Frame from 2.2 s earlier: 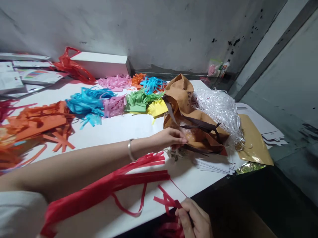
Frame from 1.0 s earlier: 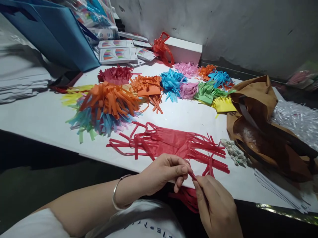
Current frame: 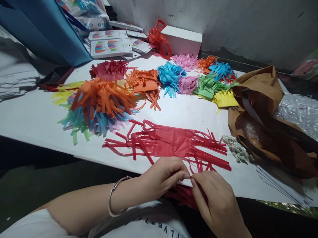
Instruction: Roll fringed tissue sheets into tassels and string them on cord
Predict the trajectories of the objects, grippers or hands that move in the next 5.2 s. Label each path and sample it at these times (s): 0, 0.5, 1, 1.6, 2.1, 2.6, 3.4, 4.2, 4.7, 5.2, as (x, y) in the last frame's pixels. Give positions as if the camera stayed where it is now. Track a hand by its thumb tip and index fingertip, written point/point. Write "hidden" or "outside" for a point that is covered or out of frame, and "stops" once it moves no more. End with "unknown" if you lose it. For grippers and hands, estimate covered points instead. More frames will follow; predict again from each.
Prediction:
left hand: (189, 172)/(185, 182) (187, 174)/(192, 175) (186, 175)/(189, 180) (189, 176)/(193, 179) (189, 175)/(192, 179) (189, 175)/(190, 181) (192, 181)/(189, 180) (186, 176)/(187, 180) (182, 181)/(184, 184) (179, 179)/(183, 181)
right hand: (196, 183)/(189, 182) (195, 180)/(190, 183) (194, 181)/(188, 185) (193, 181)/(189, 185) (194, 181)/(190, 182) (193, 182)/(189, 186) (194, 182)/(190, 187) (195, 182)/(191, 184) (194, 187)/(190, 187) (196, 187)/(194, 192)

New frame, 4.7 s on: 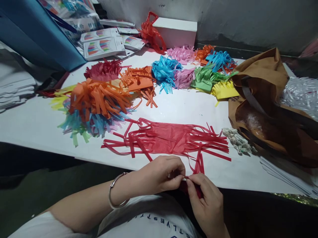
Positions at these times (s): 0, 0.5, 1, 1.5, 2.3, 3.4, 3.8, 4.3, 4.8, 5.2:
red tissue tassel: (190, 188) (190, 189) (149, 150) (114, 115) (89, 112) stops
red fringed tissue sheet: (169, 138) (169, 138) (169, 138) (169, 138) (174, 141) (173, 155) (171, 151) (179, 152) (174, 150) (177, 151)
left hand: (179, 177)/(181, 179) (176, 175)/(180, 177) (161, 171)/(165, 168) outside/(37, 57) (147, 130)/(146, 122) (160, 165)/(167, 162) (157, 147)/(156, 152) (159, 145)/(156, 148) stops

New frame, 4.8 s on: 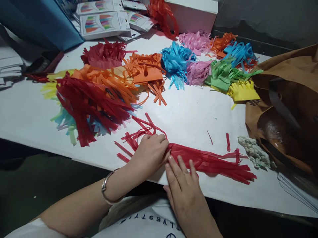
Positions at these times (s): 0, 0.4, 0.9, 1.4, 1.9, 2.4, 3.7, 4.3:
red fringed tissue sheet: (185, 157) (187, 157) (177, 154) (183, 162) (186, 164) (182, 162) (182, 164) (187, 165)
left hand: (168, 148)/(165, 151) (168, 148)/(164, 151) (143, 132)/(149, 127) (174, 167)/(177, 169) (172, 159)/(169, 163) (174, 153)/(169, 154) (175, 161)/(175, 164) (177, 160)/(174, 164)
right hand: (170, 182)/(167, 166) (248, 180)/(254, 173) (187, 174)/(180, 165) (191, 178)/(185, 169) (200, 171)/(197, 173) (194, 170)/(190, 165) (188, 167)/(185, 167) (201, 169)/(199, 170)

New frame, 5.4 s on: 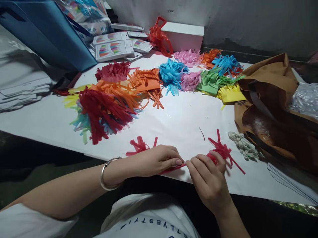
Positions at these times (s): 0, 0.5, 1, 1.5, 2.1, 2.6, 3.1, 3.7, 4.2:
red fringed tissue sheet: (183, 165) (198, 201) (215, 199) (230, 203) (239, 171) (239, 170) (239, 169) (240, 175) (206, 187)
left hand: (183, 164)/(182, 171) (209, 191)/(200, 186) (219, 191)/(215, 192) (249, 182)/(242, 188) (254, 122)/(255, 126) (270, 128)/(270, 132) (281, 131)/(284, 135) (253, 149)/(243, 147) (207, 163)/(201, 157)
right hand: (193, 167)/(186, 163) (210, 185)/(207, 185) (219, 196)/(221, 189) (242, 197)/(228, 198) (252, 164)/(242, 160) (251, 164)/(242, 160) (252, 164)/(241, 160) (254, 167)/(244, 163) (208, 173)/(202, 174)

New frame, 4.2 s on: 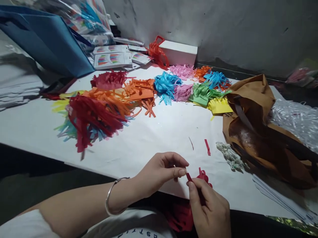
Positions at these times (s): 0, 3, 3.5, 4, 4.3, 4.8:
white cord: hidden (177, 121) (160, 117) (159, 156) (172, 143) (166, 142)
right hand: (192, 186)/(186, 187) (274, 171)/(253, 160) (254, 170)/(234, 164) (170, 165)/(166, 169) (251, 139)/(245, 146) (194, 151)/(191, 154)

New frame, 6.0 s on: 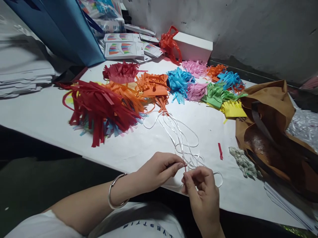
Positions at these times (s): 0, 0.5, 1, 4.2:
bunch of multicolored tassels: (103, 110) (103, 110) (103, 110) (71, 91)
left hand: (182, 165)/(185, 172) (183, 168)/(187, 174) (184, 172)/(186, 179) (47, 95)/(61, 98)
right hand: (188, 176)/(191, 177) (187, 178)/(189, 177) (172, 186)/(191, 153) unknown

